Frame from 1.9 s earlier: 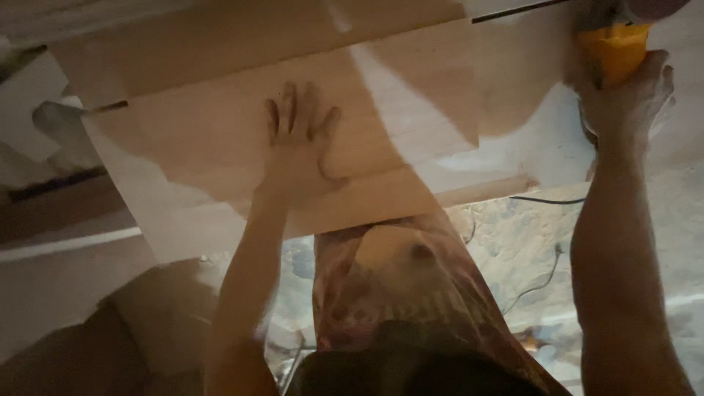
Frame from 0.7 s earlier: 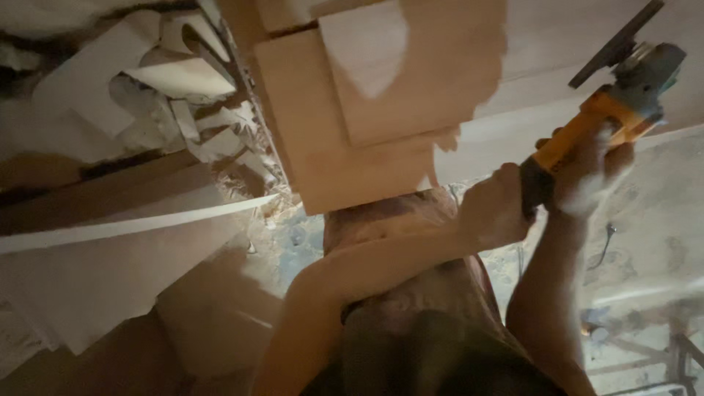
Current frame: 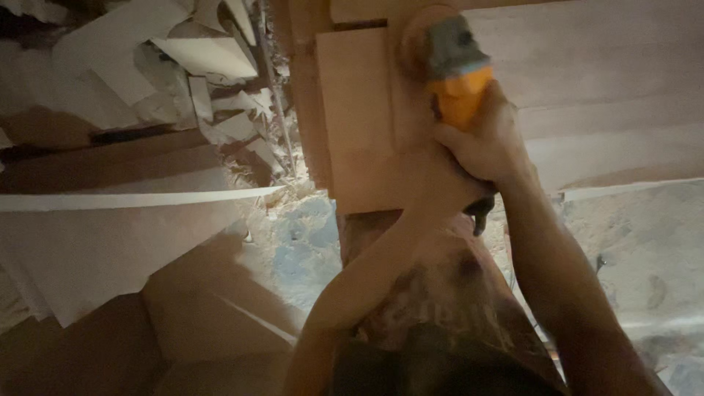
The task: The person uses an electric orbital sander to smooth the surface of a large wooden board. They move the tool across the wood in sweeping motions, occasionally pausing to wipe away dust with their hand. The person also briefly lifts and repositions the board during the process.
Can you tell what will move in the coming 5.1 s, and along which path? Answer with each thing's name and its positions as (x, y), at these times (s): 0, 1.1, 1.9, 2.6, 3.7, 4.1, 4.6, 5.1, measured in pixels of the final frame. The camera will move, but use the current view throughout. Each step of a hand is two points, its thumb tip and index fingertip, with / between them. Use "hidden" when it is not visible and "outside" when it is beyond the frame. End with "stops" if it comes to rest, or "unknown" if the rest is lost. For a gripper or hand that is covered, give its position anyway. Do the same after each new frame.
orange and grey electric sander: (460, 90) (674, 126) outside (560, 137) (578, 159) (617, 152) (615, 128) (550, 128)
left hand: (460, 137)/(482, 131) (684, 218)/(655, 184) (690, 220)/(666, 171) (558, 207)/(544, 174) (576, 233)/(553, 189) (621, 232)/(592, 171) (613, 208)/(585, 143) (613, 191)/(576, 141)
right hand: (439, 127)/(471, 88) (649, 150)/(678, 127) (672, 143)/(703, 114) (559, 169)/(569, 133) (573, 176)/(583, 160) (608, 164)/(623, 150) (600, 146)/(605, 123) (537, 151)/(553, 125)

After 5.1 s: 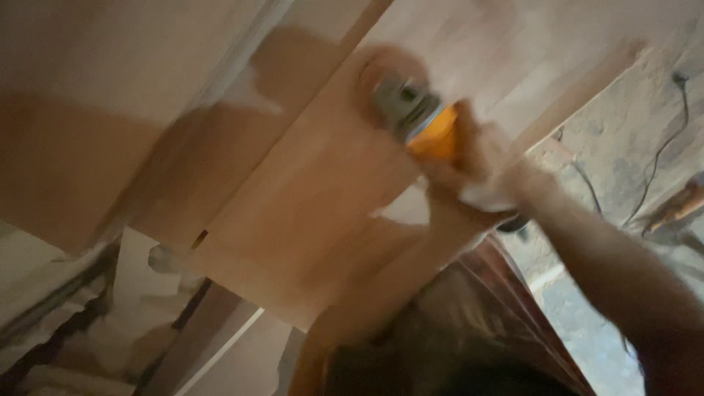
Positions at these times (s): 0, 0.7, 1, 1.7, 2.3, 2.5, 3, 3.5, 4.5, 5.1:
orange and grey electric sander: (432, 132) (518, 36) (431, 129) (460, 120) (486, 126) (546, 99) (436, 175) (312, 203) (518, 163) (633, 97)
left hand: (528, 198)/(475, 135) (540, 129)/(500, 89) (522, 180)/(502, 150) (537, 220)/(501, 161) (540, 221)/(510, 161) (568, 197)/(534, 134) (486, 257)/(456, 204) (381, 270)/(353, 222) (573, 262)/(522, 192) (644, 220)/(584, 133)
right hand: (429, 164)/(447, 118) (488, 83)/(487, 53) (433, 163)/(449, 125) (455, 158)/(489, 98) (467, 157)/(497, 121) (515, 124)/(539, 90) (416, 205)/(455, 169) (299, 235)/(319, 197) (507, 190)/(537, 160) (614, 126)/(614, 90)

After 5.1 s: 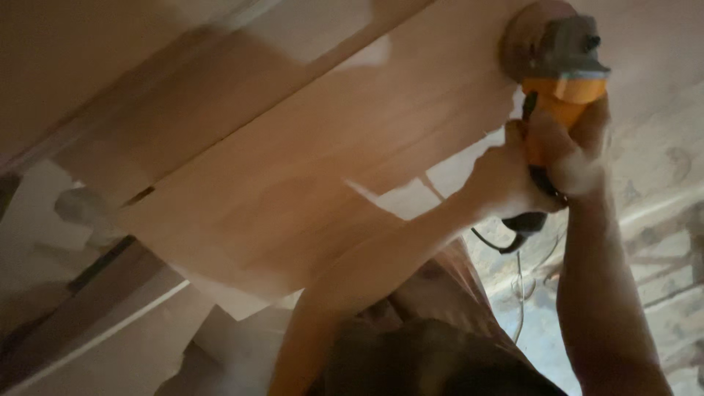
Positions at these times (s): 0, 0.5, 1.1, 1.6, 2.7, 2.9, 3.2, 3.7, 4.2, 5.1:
orange and grey electric sander: (562, 93) (413, 145) (288, 177) (336, 155) (571, 105) (589, 87) (556, 95) (369, 165) (273, 219) (474, 93)
left hand: (562, 209)/(517, 126) (455, 257)/(410, 172) (362, 271)/(322, 194) (401, 254)/(359, 180) (599, 216)/(553, 147) (605, 202)/(553, 125) (567, 207)/(522, 134) (425, 261)/(384, 193) (366, 291)/(336, 240) (511, 192)/(464, 134)
right hand: (546, 119)/(548, 85) (390, 179)/(422, 135) (273, 215)/(299, 161) (319, 192)/(350, 145) (559, 133)/(575, 101) (578, 119)/(582, 82) (538, 121)/(556, 91) (350, 202)/(386, 163) (271, 259)/(293, 217) (465, 124)/(482, 90)

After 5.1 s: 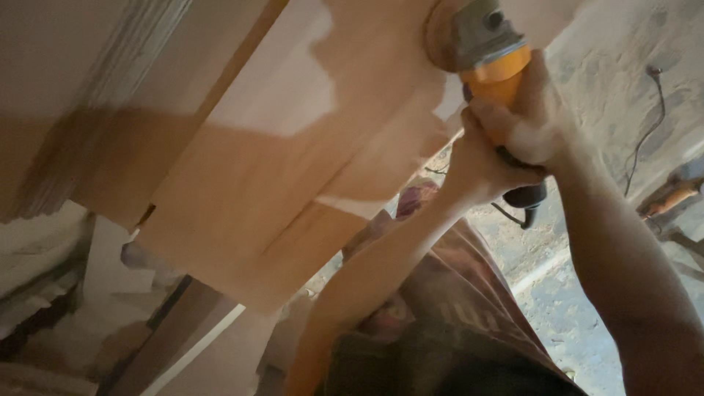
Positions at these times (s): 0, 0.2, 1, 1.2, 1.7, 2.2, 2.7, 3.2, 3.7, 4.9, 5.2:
orange and grey electric sander: (495, 72) (517, 53) (450, 139) (475, 90) (457, 160) (485, 172) (316, 217) (350, 223) (487, 167) (458, 161) (550, 136)
left hand: (546, 176)/(491, 117) (559, 160)/(501, 96) (517, 217)/(486, 167) (525, 191)/(474, 127) (521, 248)/(483, 183) (514, 258)/(475, 193) (372, 290)/(332, 233) (417, 312)/(378, 243) (506, 272)/(467, 194) (524, 261)/(481, 195) (600, 243)/(550, 172)
right hand: (484, 107)/(504, 66) (502, 82)/(514, 50) (437, 172)/(453, 131) (461, 121)/(491, 84) (453, 191)/(480, 166) (454, 205)/(483, 182) (304, 251)/(329, 218) (336, 260)/(364, 215) (467, 201)/(472, 167) (443, 199)/(478, 157) (530, 171)/(560, 136)

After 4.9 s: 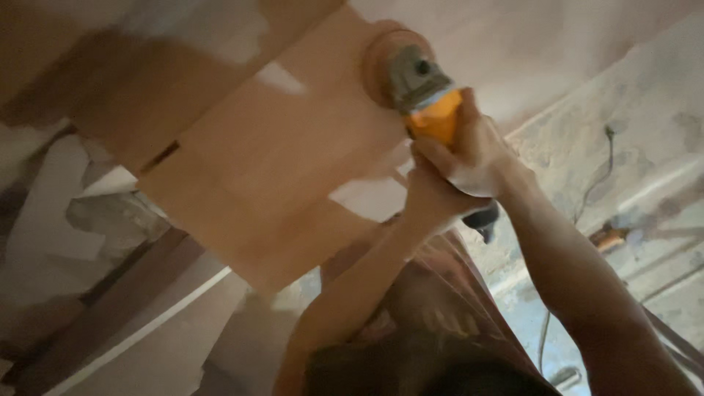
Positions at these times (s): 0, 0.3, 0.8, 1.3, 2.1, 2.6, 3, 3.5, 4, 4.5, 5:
orange and grey electric sander: (433, 112) (510, 84) (531, 74) (326, 145) (446, 91) (546, 32) (484, 64) (283, 106) (330, 114) (527, 33) (517, 108)
left hand: (498, 200)/(454, 148) (558, 176)/(510, 123) (560, 183)/(512, 112) (396, 244)/(343, 183) (493, 197)/(447, 130) (556, 149)/(509, 81) (426, 186)/(376, 123) (365, 214)/(311, 154) (424, 207)/(378, 144) (567, 160)/(515, 83) (460, 209)/(408, 152)
right hand: (424, 145)/(451, 105) (498, 113)/(518, 82) (517, 102)/(562, 60) (313, 179)/(341, 140) (432, 127)/(457, 94) (527, 59)/(534, 35) (426, 93)/(436, 66) (265, 144)/(273, 107) (322, 154)/(345, 108) (516, 71)/(519, 41) (445, 135)/(451, 111)

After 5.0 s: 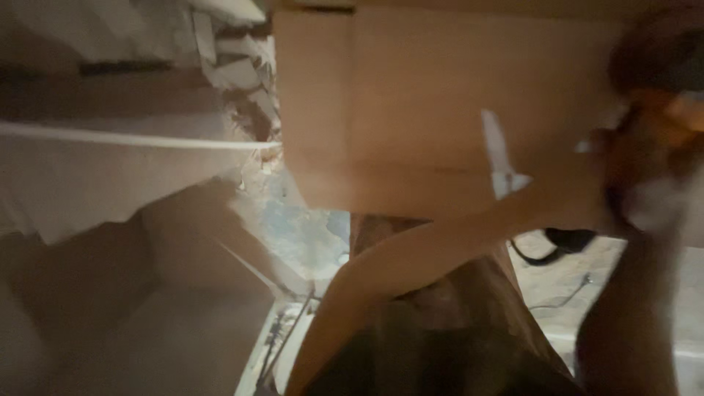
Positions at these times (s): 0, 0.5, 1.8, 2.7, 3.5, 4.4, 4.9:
orange and grey electric sander: (665, 119) (382, 115) (698, 190) (404, 195) (697, 196) (662, 143) (669, 136)
thin rectangular wooden board: (539, 99) (539, 99) (539, 99) (539, 99) (539, 99) (568, 14) outside
left hand: (543, 199)/(514, 133) (425, 194)/(392, 136) (646, 275)/(635, 191) (445, 290)/(415, 224) (646, 271)/(644, 200) (429, 56)/outside outside
right hand: (589, 118)/(598, 102) (350, 138)/(381, 106) (684, 191)/outside (392, 222)/(427, 187) (675, 201)/outside (637, 141)/(655, 129) (647, 133)/(662, 122)

